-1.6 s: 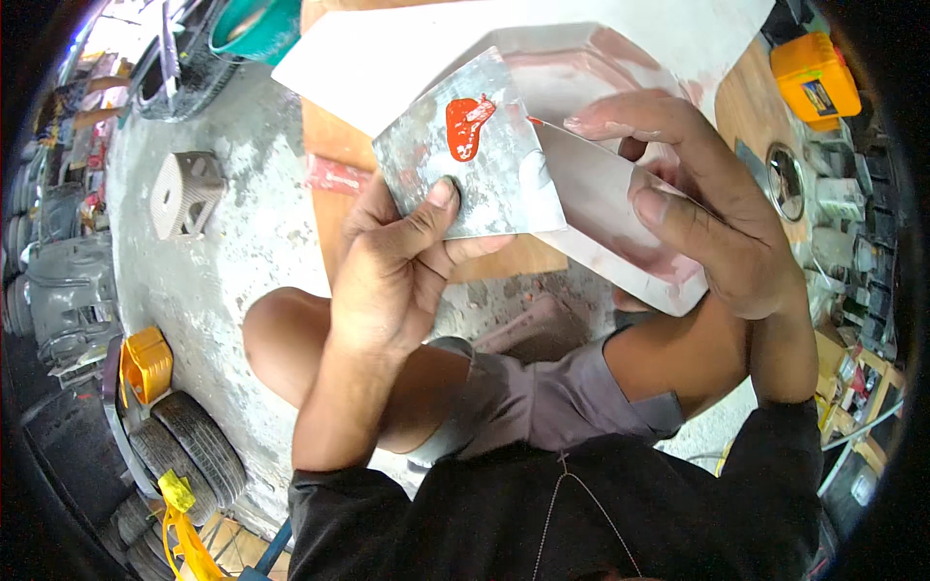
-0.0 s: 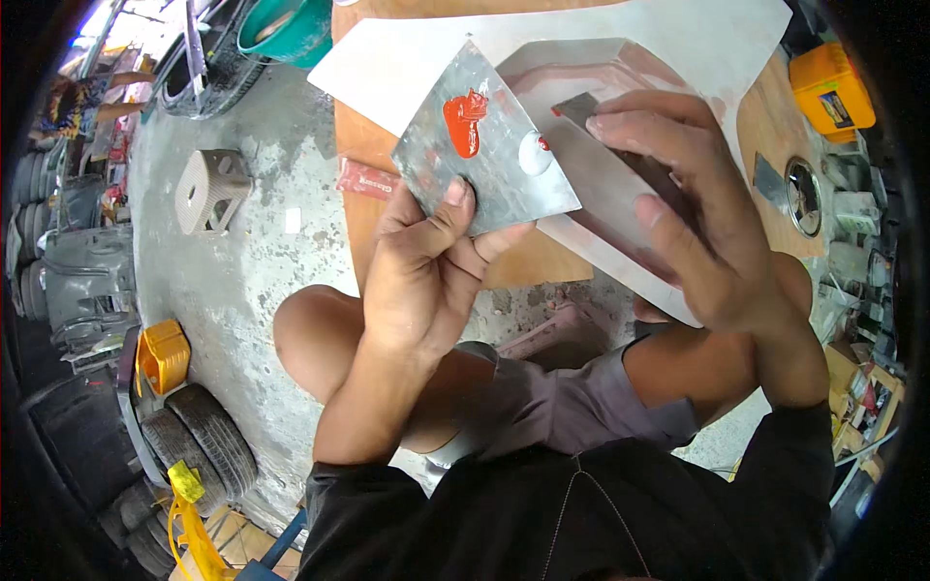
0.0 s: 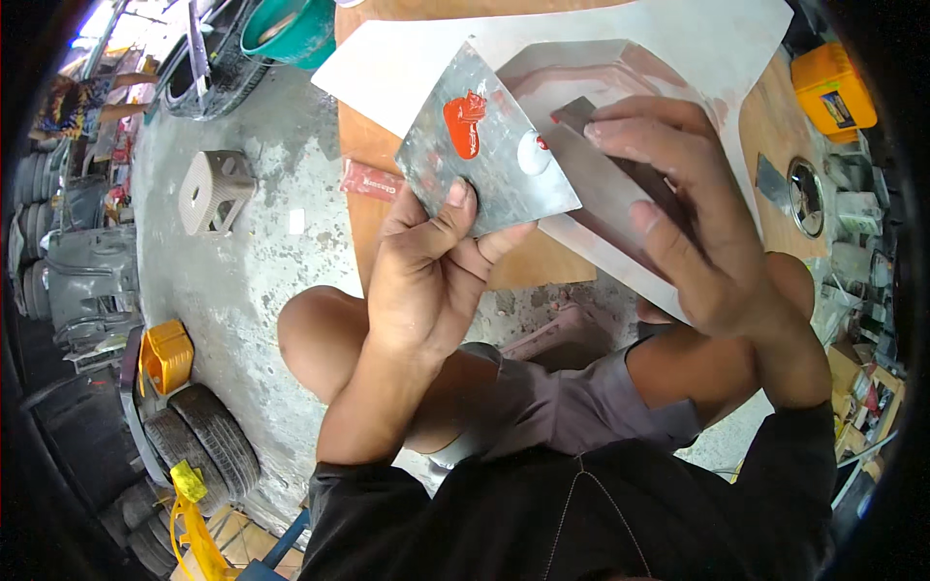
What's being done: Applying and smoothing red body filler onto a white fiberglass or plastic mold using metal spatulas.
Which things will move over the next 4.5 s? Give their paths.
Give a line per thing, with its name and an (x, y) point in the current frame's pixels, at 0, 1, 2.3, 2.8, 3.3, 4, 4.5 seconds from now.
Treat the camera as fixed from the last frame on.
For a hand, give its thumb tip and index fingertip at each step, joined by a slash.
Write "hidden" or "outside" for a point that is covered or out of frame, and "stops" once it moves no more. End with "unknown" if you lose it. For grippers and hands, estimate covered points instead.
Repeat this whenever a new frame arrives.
metal mixing plate with red paste: (484, 148) (448, 153) (498, 161) (518, 184) (505, 165) (463, 163) (423, 137)
dark metal spatula: (628, 157) (574, 169) (666, 163) (647, 176) (609, 197) (571, 180) (574, 192)
left hand: (457, 192)/(462, 141) (466, 182)/(428, 139) (464, 194)/(464, 151) (497, 195)/(500, 160) (475, 197)/(479, 138) (469, 188)/(444, 161) (418, 170)/(406, 134)
right hand: (656, 207)/(610, 139) (591, 215)/(539, 181) (644, 235)/(622, 171) (647, 239)/(615, 215) (610, 285)/(591, 196) (577, 234)/(544, 187) (575, 273)/(539, 229)

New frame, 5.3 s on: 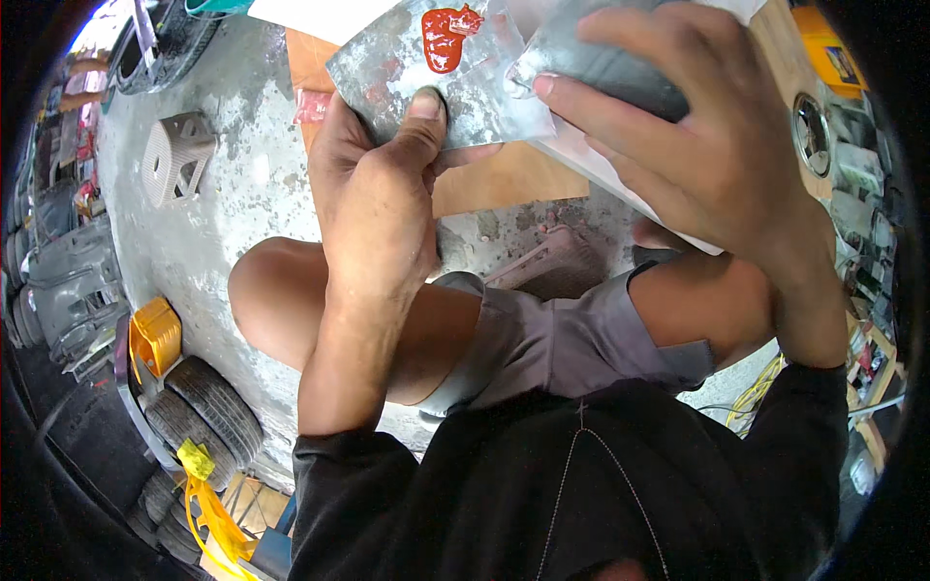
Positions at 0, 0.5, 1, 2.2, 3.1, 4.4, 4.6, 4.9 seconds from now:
metal mixing plate with red paste: (436, 78) (429, 75) (419, 77) (376, 62) (359, 67) (377, 66) (371, 54) (370, 47)
dark metal spatula: (603, 61) (598, 53) (585, 50) (537, 51) (585, 21) (523, 48) (529, 92) (531, 73)
left hand: (422, 99)/(421, 68) (419, 96)/(425, 55) (412, 94)/(419, 55) (398, 87)/(352, 48) (348, 99)/(337, 65) (389, 79)/(357, 50) (378, 81)/(349, 52) (367, 76)/(356, 38)
right hand: (593, 110)/(565, 83) (607, 102)/(573, 75) (609, 135)/(546, 87) (554, 123)/(501, 64) (575, 74)/(529, 25) (541, 117)/(483, 61) (545, 155)/(495, 111) (545, 197)/(483, 131)

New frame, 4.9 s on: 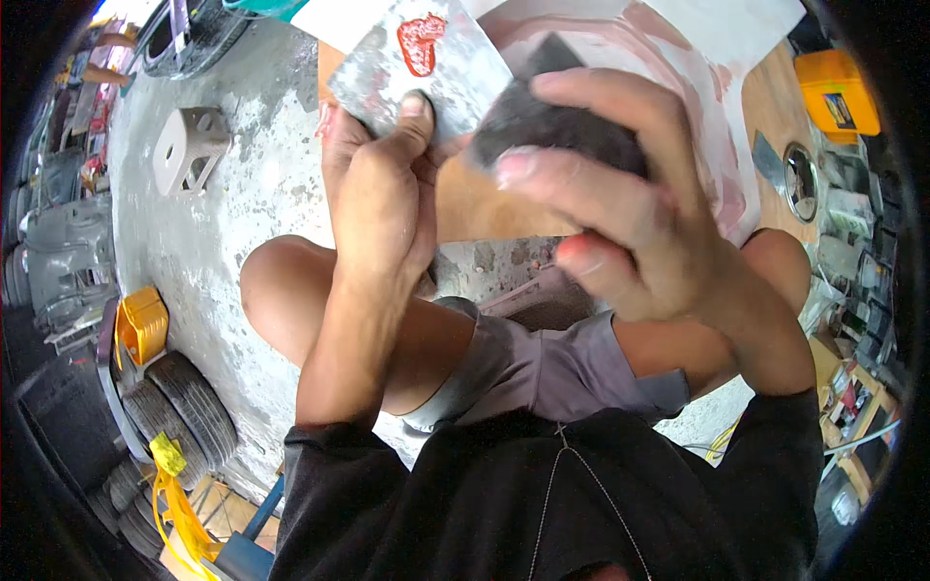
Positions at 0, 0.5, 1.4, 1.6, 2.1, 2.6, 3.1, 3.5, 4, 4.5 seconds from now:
metal mixing plate with red paste: (418, 76) (421, 100) (440, 89) (394, 90) (384, 84) (430, 93) (438, 99) (440, 88) (411, 106) (410, 75)
dark metal spatula: (557, 123) (606, 94) (552, 112) (578, 87) (546, 155) (586, 75) (586, 91) (549, 112) (539, 116) (516, 113)
left hand: (412, 101)/(407, 64) (415, 117)/(419, 78) (426, 109)/(434, 64) (396, 108)/(393, 73) (388, 103)/(379, 76) (418, 117)/(423, 77) (431, 116)/(434, 83) (418, 111)/(428, 67) (421, 112)/(399, 83) (403, 116)/(402, 84)
right hand: (554, 225)/(512, 166) (599, 161)/(553, 114) (553, 171)/(528, 95) (583, 137)/(550, 86) (562, 211)/(520, 168) (585, 142)/(558, 92) (603, 148)/(546, 106) (554, 167)/(531, 90) (553, 168)/(510, 127) (527, 198)/(488, 151)

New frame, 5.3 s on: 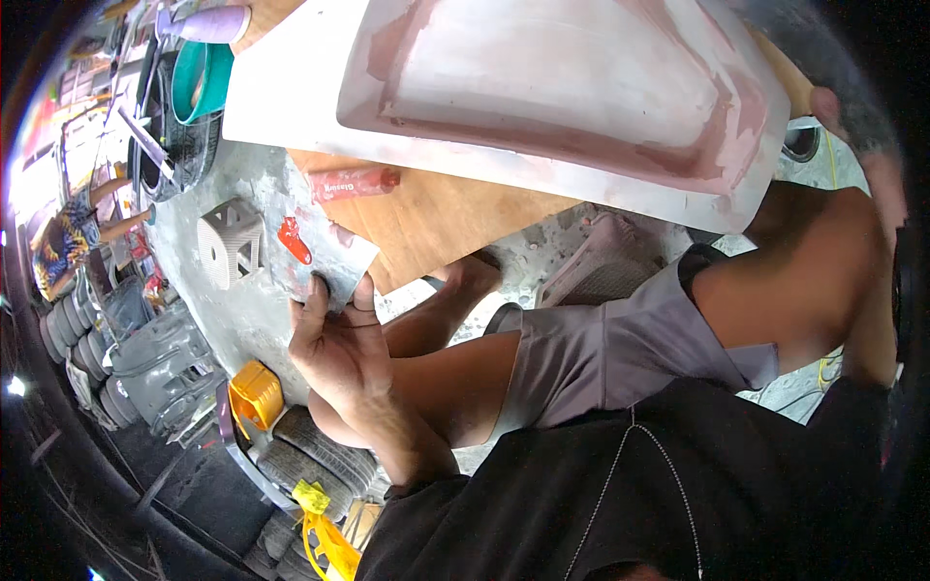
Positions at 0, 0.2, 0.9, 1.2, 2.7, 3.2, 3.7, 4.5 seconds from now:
metal mixing plate with red paste: (317, 253) (328, 233) (348, 191) (424, 161) (222, 339) (204, 334) (357, 247) (268, 294)
dark metal spatula: (828, 65) hidden (847, 133) (744, 146) (690, 265) (678, 250) (701, 242) (703, 245)
left hand: (314, 286)/(303, 245) (321, 269)/(314, 229) (310, 243)/(327, 172) (368, 217)/(413, 143) (197, 350)/(183, 310) (216, 310)/(192, 286) (359, 308)/(352, 273) (275, 359)/(263, 314)
right hand: (678, 75)/(664, 26) (686, 91)/(675, 45) (785, 183)/(766, 133) (752, 225)/(712, 181) (702, 300)/(677, 247) (674, 280)/(659, 231) (696, 297)/(723, 210) (690, 249)/(682, 178)

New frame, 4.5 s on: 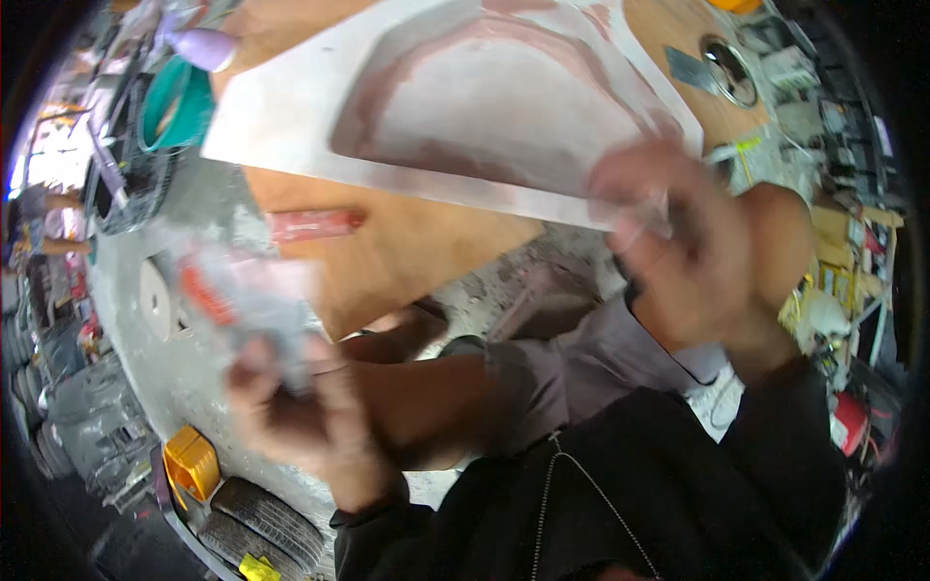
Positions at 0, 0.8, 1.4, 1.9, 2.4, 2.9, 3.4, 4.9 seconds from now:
metal mixing plate with red paste: (247, 302) (216, 313) (221, 291) (224, 305) (319, 264) (299, 257) (160, 374) (259, 276)
dark metal spatula: (639, 215) (574, 186) (631, 181) (628, 193) (612, 115) (462, 192) (593, 83) (662, 201)
left hand: (249, 372)/(239, 324) (224, 345)/(225, 292) (232, 330)/(228, 273) (236, 336)/(232, 278) (314, 321)/(310, 289) (327, 315)/(289, 238) (196, 417)/(151, 353) (267, 339)/(243, 265)
right hand: (630, 222)/(618, 171) (611, 189)/(600, 170) (692, 175)/(688, 160) (674, 171)/(683, 165) (652, 117)/(625, 94) (536, 186)/(475, 150) (654, 107)/(630, 85) (703, 217)/(702, 180)

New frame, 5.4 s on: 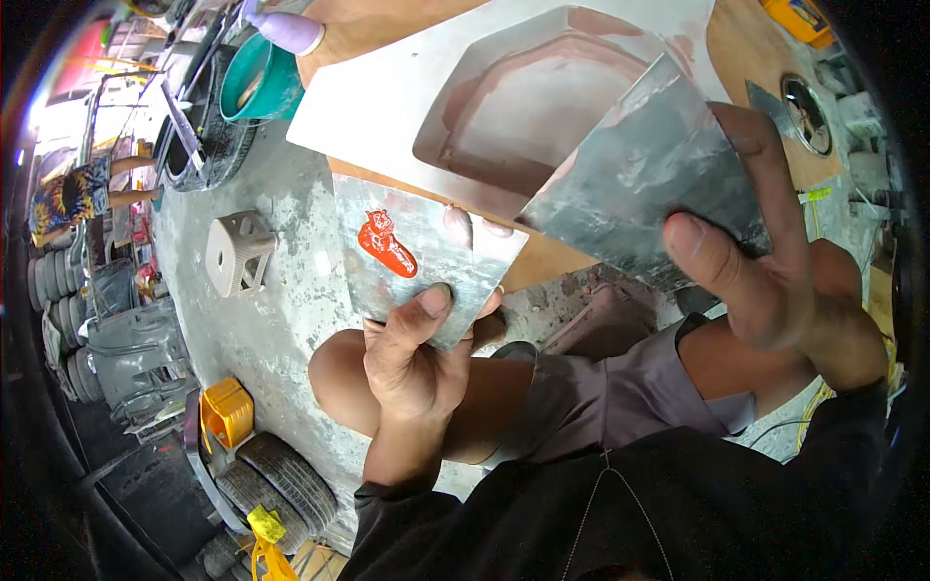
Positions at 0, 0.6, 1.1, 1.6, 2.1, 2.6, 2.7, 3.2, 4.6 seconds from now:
metal mixing plate with red paste: (424, 259) (288, 279) (316, 284) (332, 308) (321, 286) (462, 251) (465, 252) (314, 281) (329, 283)
dark metal spatula: (651, 177) (705, 223) (668, 274) (684, 295) (695, 316) (692, 174) (678, 180) hidden (726, 295)
left hand: (429, 314)/(422, 235) (300, 348)/(279, 258) (325, 335)/(306, 270) (337, 340)/(302, 277) (328, 339)/(308, 253) (459, 309)/(456, 234) (463, 304)/(455, 229) (334, 346)/(314, 256) (334, 304)/(310, 251)
right hand: (686, 230)/(671, 111) (710, 281)/(684, 259) (670, 323)/(662, 308) (691, 347)/(685, 318) (713, 352)/(694, 322) (739, 189)/(712, 98) (727, 199)/(700, 103) (689, 336)/(659, 305) (735, 305)/(724, 285)

